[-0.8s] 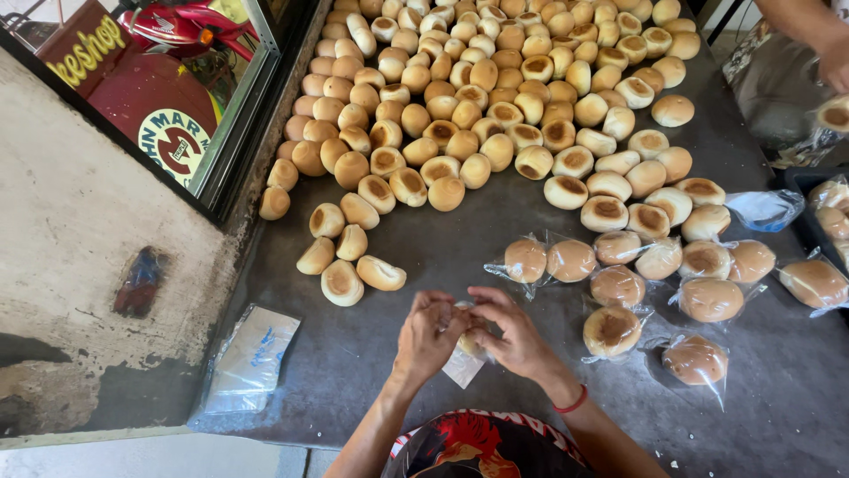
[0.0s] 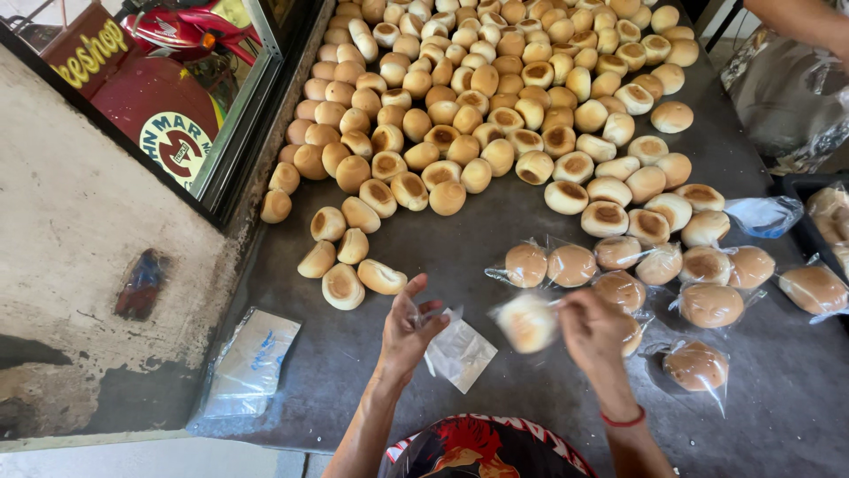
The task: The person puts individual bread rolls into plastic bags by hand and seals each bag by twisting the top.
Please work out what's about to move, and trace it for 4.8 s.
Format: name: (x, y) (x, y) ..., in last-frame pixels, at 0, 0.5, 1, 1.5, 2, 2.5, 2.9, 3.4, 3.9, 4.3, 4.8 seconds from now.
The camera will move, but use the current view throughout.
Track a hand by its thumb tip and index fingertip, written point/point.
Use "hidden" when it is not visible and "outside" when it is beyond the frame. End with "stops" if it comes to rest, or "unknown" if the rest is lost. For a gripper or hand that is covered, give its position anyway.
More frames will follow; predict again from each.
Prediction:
bread roll in clear plastic bag: (527, 323) (665, 296) stops
golden bread roll: (447, 198) (447, 198) (447, 198) (447, 198) (441, 188) (455, 259) (453, 305) (464, 324) (475, 343) (493, 278) (473, 360)
clear plastic bag: (436, 327) (487, 333) (490, 312) (462, 299) (428, 316) (429, 302) (444, 320) (459, 329) (475, 339) (494, 287) (470, 365)
left hand: (442, 313)/(425, 292) (495, 314)/(491, 300) (471, 319)/(471, 325) (447, 309)/(440, 303) (413, 344)/(428, 321) (450, 302)/(440, 273) (437, 326)/(439, 292) (453, 355)/(464, 327) (459, 322)/(458, 315) (468, 318)/(467, 313) (459, 332)/(471, 335)
right hand: (562, 300)/(560, 298) (512, 331)/(503, 329) (496, 332)/(511, 315) (525, 238)/(536, 214) (439, 226)/(433, 189) (463, 280)/(461, 251) (456, 333)/(455, 289) (468, 352)/(469, 325) (500, 317)/(500, 319) (519, 326)/(515, 324) (483, 345)/(474, 342)

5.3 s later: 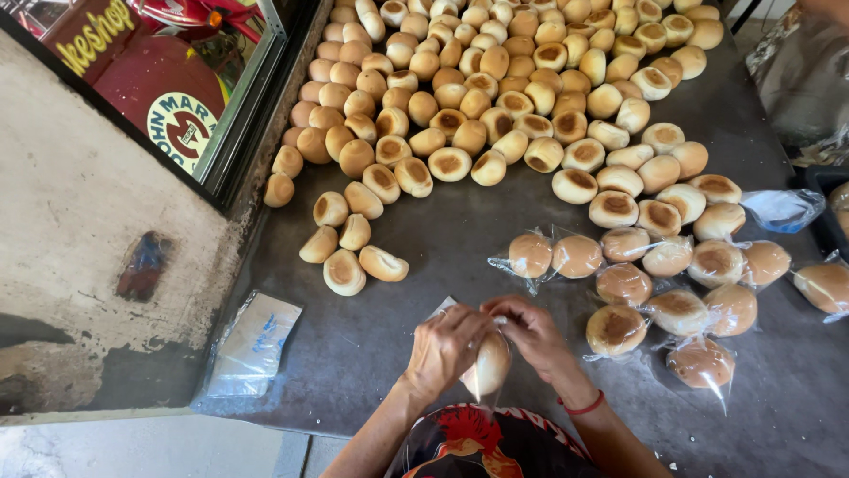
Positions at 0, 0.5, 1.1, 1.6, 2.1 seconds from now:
golden bread roll: (487, 362) (483, 353) (492, 342) (622, 275) (695, 280)
clear plastic bag: (487, 362) (484, 354) (491, 340) (622, 276) (695, 280)
clear plastic bag: hidden hidden hidden (470, 311) (527, 303)
left hand: (478, 331)/(486, 317) (483, 337)/(488, 318) (493, 312)/(488, 310) (481, 287)/(478, 255) (496, 272)/(500, 264)
right hand: (496, 323)/(487, 319) (502, 316)/(497, 314) (506, 317)/(503, 312) (631, 284)/(631, 278) (564, 282)/(557, 277)

